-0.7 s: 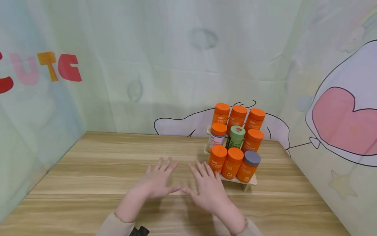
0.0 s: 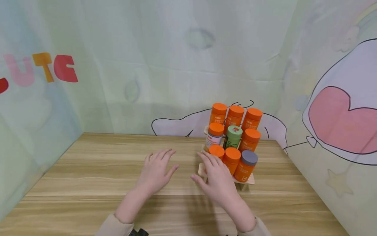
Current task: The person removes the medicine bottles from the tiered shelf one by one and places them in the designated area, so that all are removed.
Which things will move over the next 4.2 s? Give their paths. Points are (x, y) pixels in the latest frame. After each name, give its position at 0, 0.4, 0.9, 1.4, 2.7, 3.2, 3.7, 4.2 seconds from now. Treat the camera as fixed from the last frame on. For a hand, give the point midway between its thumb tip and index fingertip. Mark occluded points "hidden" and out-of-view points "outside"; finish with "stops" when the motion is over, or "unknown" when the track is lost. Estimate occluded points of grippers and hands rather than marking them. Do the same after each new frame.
left hand: (170, 157) (166, 152) (167, 144) (176, 138) (197, 114) (202, 106) (208, 108) (211, 112)
right hand: (188, 163) (193, 158) (218, 148) (241, 145) (248, 167) (246, 169) (244, 172) (243, 173)

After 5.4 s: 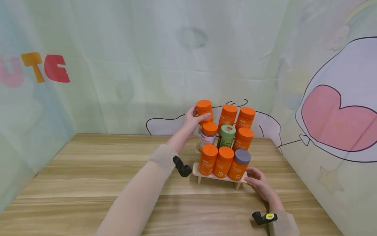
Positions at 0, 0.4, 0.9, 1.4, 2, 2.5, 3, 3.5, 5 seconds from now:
orange medicine bottle: (204, 112) (191, 113) (185, 126) (186, 139) (187, 148) (189, 150) (190, 150) (193, 153) (193, 153)
left hand: (199, 109) (186, 108) (180, 120) (181, 134) (182, 142) (182, 144) (181, 144) (175, 145) (215, 98)

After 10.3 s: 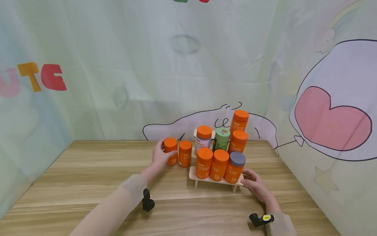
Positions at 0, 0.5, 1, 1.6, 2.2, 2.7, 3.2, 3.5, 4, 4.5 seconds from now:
orange medicine bottle: (171, 151) (172, 153) (171, 153) (169, 143) stops
left hand: (166, 144) (167, 146) (167, 146) (162, 135) (173, 123) (194, 108) (215, 102) (225, 102) (233, 111) (234, 116)

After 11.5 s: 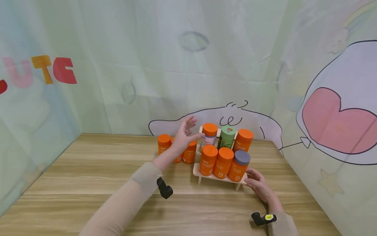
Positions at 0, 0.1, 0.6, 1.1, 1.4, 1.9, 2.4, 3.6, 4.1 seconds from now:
white-labeled bottle with orange cap: (208, 138) (208, 138) (208, 137) (208, 137) (208, 137) (205, 137) (195, 133) (150, 127) (146, 136)
left hand: (191, 124) (195, 125) (205, 128) (205, 131) (205, 131) (202, 131) (192, 126) (146, 120) (141, 129)

